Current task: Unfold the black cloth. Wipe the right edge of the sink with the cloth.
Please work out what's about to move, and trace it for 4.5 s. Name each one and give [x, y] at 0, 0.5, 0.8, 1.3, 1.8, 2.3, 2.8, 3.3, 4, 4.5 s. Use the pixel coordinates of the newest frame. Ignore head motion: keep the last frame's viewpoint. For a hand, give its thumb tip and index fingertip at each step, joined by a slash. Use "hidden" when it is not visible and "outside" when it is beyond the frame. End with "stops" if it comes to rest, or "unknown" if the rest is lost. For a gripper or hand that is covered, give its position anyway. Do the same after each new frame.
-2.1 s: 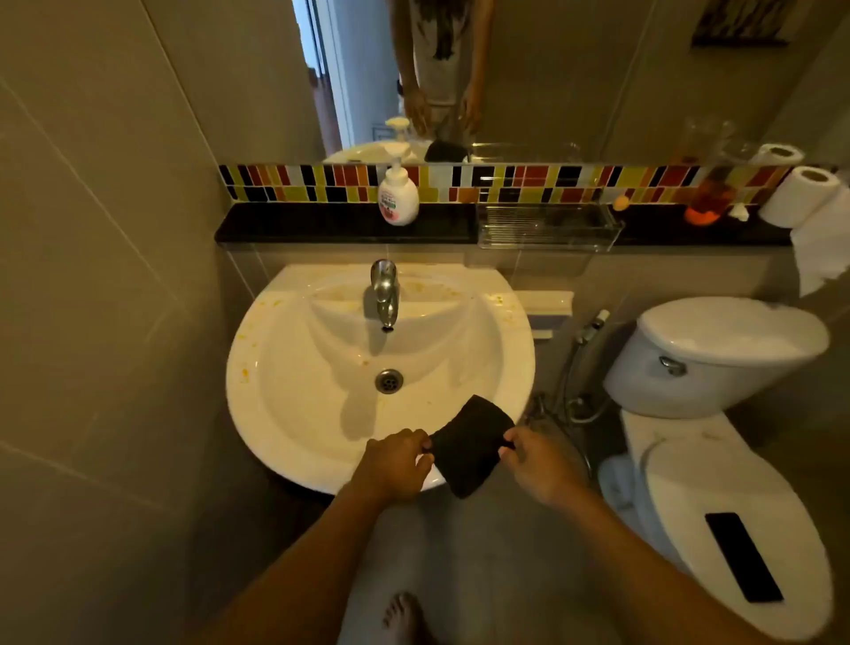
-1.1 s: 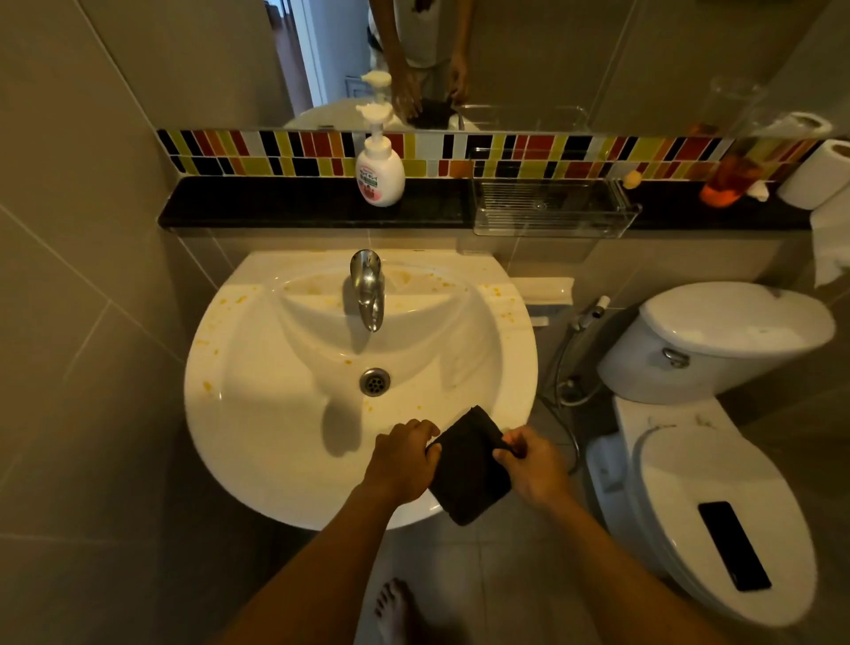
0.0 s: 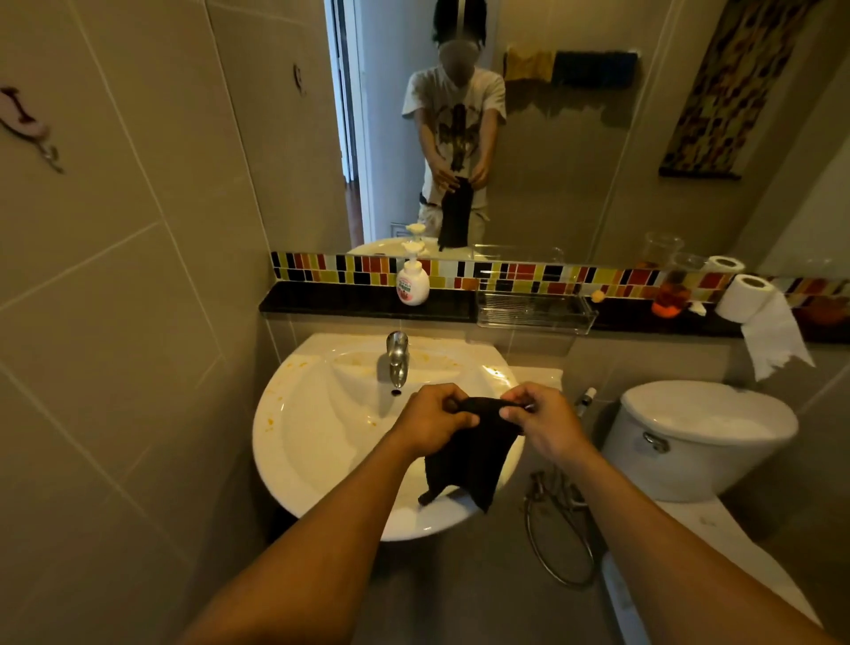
black cloth: [471, 450] [476, 472] [488, 478] [495, 476] [511, 460] [511, 451] [502, 467] [503, 458] [472, 467] [469, 470]
left hand: [475, 418]/[473, 408] [476, 402]/[461, 403] [505, 417]/[501, 411] [506, 408]/[509, 412] [482, 384]/[481, 394] [433, 383]/[428, 392] [437, 396]/[437, 398] [455, 402]/[454, 404] [455, 413]/[454, 402] [423, 363]/[412, 339]
right hand: [500, 414]/[498, 404] [507, 416]/[500, 402] [512, 412]/[503, 403] [525, 408]/[518, 397] [573, 402]/[560, 391] [640, 431]/[616, 427] [616, 456]/[600, 459] [606, 446]/[597, 438] [501, 462]/[520, 442] [487, 449]/[511, 431]

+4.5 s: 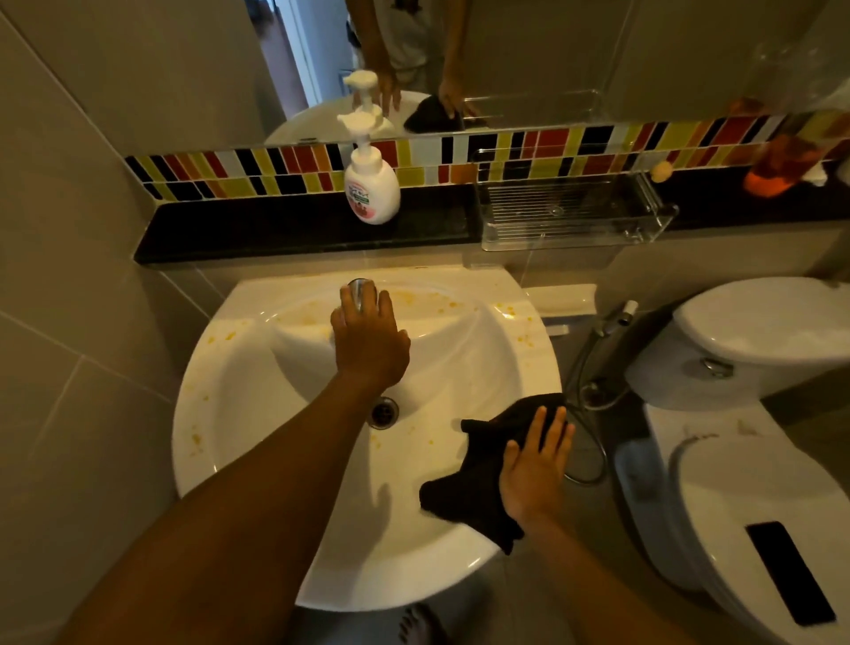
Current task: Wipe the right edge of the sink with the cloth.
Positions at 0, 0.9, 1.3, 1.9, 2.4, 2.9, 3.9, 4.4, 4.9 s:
black cloth: [489, 472] [492, 345] [494, 344] [506, 436] [496, 347] [511, 411] [485, 319] [479, 296] [457, 296]
left hand: [405, 329]/[383, 291] [382, 317]/[374, 287] [385, 315]/[374, 285] [387, 319]/[374, 289] [385, 315]/[374, 288] [386, 314]/[374, 289] [380, 315]/[377, 292] [381, 315]/[373, 290] [382, 309]/[365, 275]
right hand: [512, 440]/[544, 409] [482, 304]/[488, 274] [501, 330]/[510, 300] [522, 401]/[538, 371] [488, 314]/[491, 284] [528, 427]/[539, 405] [476, 304]/[475, 275] [437, 302]/[427, 274] [393, 299]/[390, 278]

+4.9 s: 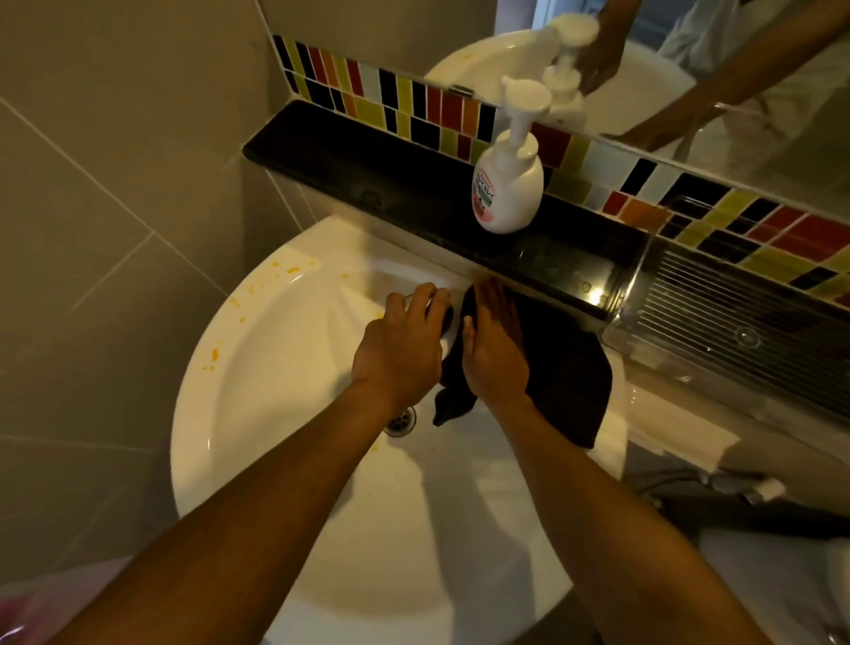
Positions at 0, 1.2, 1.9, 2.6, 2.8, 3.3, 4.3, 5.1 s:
black cloth: [538, 362] [535, 386] [489, 342] [535, 391] [535, 414] [522, 519] [545, 452] [492, 347]
right hand: [462, 326]/[476, 296] [548, 395]/[546, 358] [458, 335]/[456, 318] [542, 409]/[546, 363] [555, 446]/[572, 402] [519, 559]/[561, 523] [570, 415]/[595, 381] [452, 342]/[453, 295]

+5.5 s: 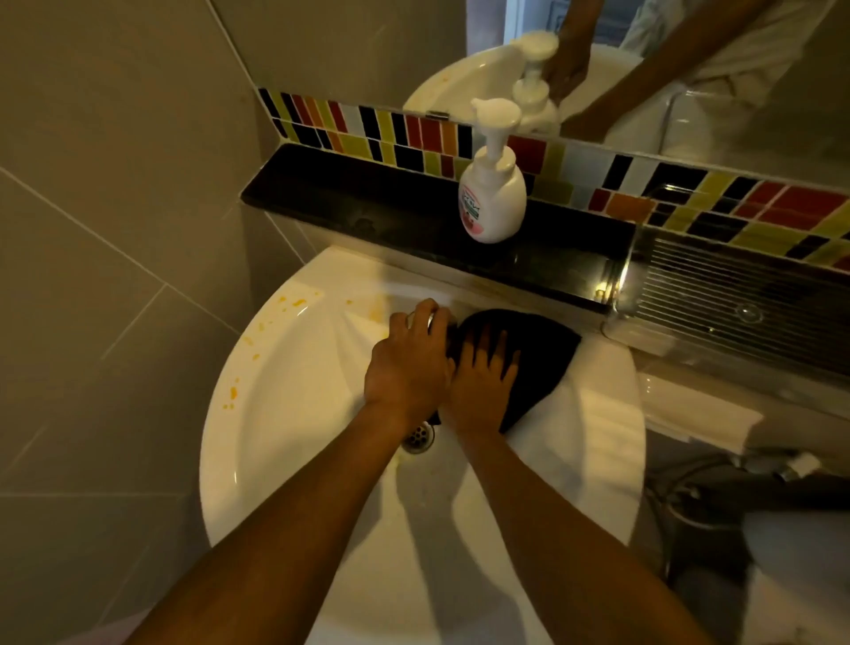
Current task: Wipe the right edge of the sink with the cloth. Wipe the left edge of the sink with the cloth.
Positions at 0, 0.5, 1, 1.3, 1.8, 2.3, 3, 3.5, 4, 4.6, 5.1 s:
black cloth: [511, 362] [495, 386] [498, 410] [518, 428] [406, 509] [273, 523] outside [154, 613] [210, 537] [209, 507] [251, 369]
left hand: [457, 352]/[445, 313] [446, 352]/[442, 313] [463, 368]/[458, 308] [516, 436]/[510, 401] [395, 486]/[400, 465] [200, 496]/[211, 479] outside [21, 605]/[2, 600] [124, 499]/[134, 484] [177, 520]/[190, 501] [190, 432]/[197, 420]
right hand: [446, 364]/[471, 332] [503, 363]/[518, 329] [561, 366]/[562, 350] [525, 410]/[515, 394] [481, 479]/[489, 447] [369, 501]/[383, 485] outside [250, 534]/[250, 528] [260, 486]/[272, 455] [167, 529]/[199, 472] [212, 378]/[227, 342]

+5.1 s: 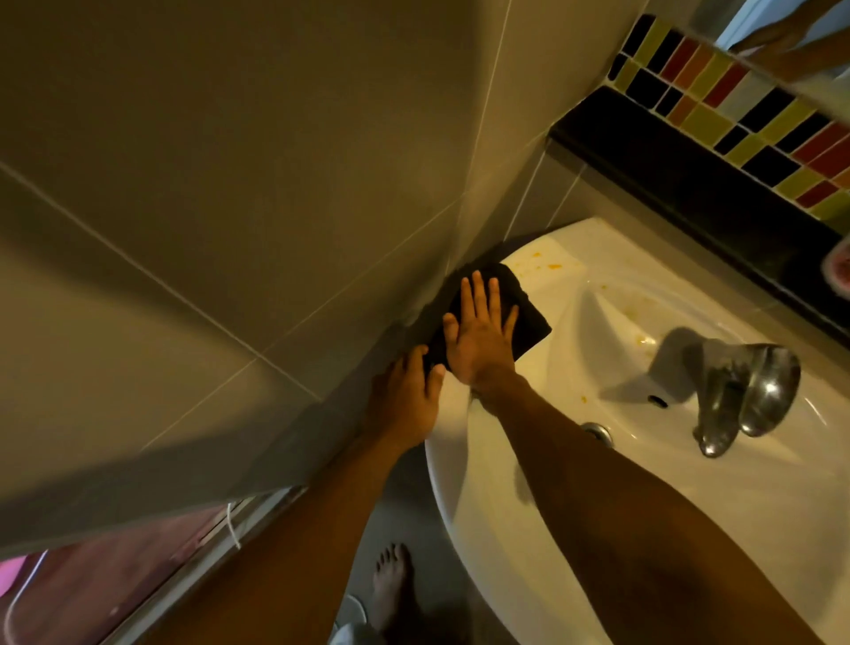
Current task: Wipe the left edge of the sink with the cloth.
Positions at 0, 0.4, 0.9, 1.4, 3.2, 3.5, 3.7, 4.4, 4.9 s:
black cloth: [491, 319] [528, 274] [523, 282] [576, 275] hidden [612, 273] [563, 266] [635, 384] [754, 447]
left hand: [439, 365]/[427, 351] [480, 345]/[442, 316] [483, 347]/[446, 320] [482, 347]/[440, 314] [489, 341]/[447, 318] [487, 347]/[446, 315] [489, 346]/[448, 323] [489, 349]/[447, 313] [488, 349]/[448, 315]
right hand: [451, 312]/[469, 279] [524, 249]/[535, 227] [479, 289]/[482, 258] [598, 301]/[625, 272] unknown

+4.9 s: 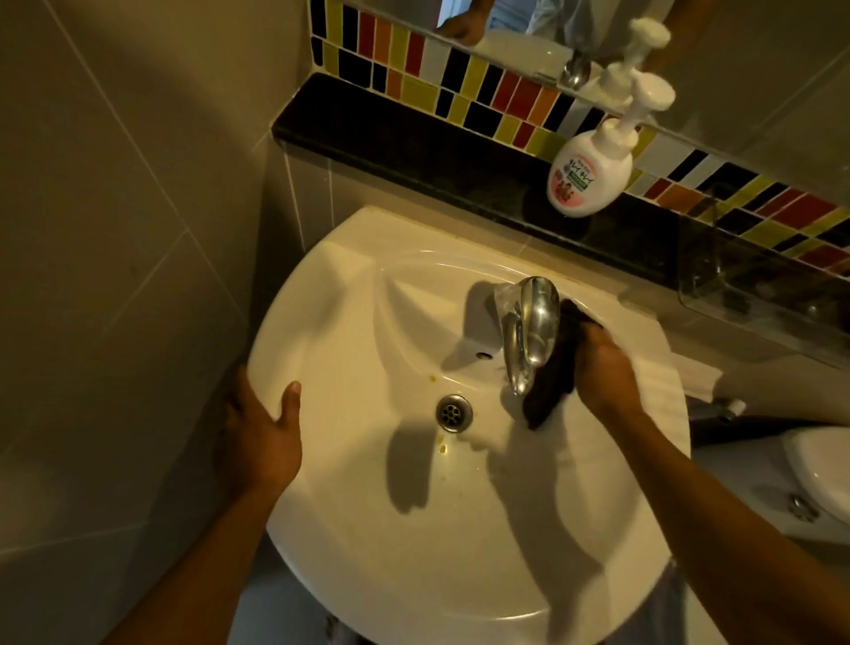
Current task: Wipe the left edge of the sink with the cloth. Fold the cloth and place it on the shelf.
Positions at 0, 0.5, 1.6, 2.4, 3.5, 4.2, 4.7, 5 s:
black cloth: [560, 362] [545, 297] [607, 388] [550, 456] [605, 507] [681, 395] [763, 435] [697, 385]
left hand: [294, 385]/[236, 366] [299, 384]/[241, 363] [297, 386]/[239, 369] [372, 411]/[344, 382] [690, 447]/[701, 420] [680, 211]/[656, 180] [519, 25]/[516, 63] outside/[516, 42]
right hand: [575, 342]/[575, 331] [518, 293]/[507, 265] [619, 381]/[619, 373] [590, 427]/[579, 427] [720, 397]/[671, 332] outside outside outside

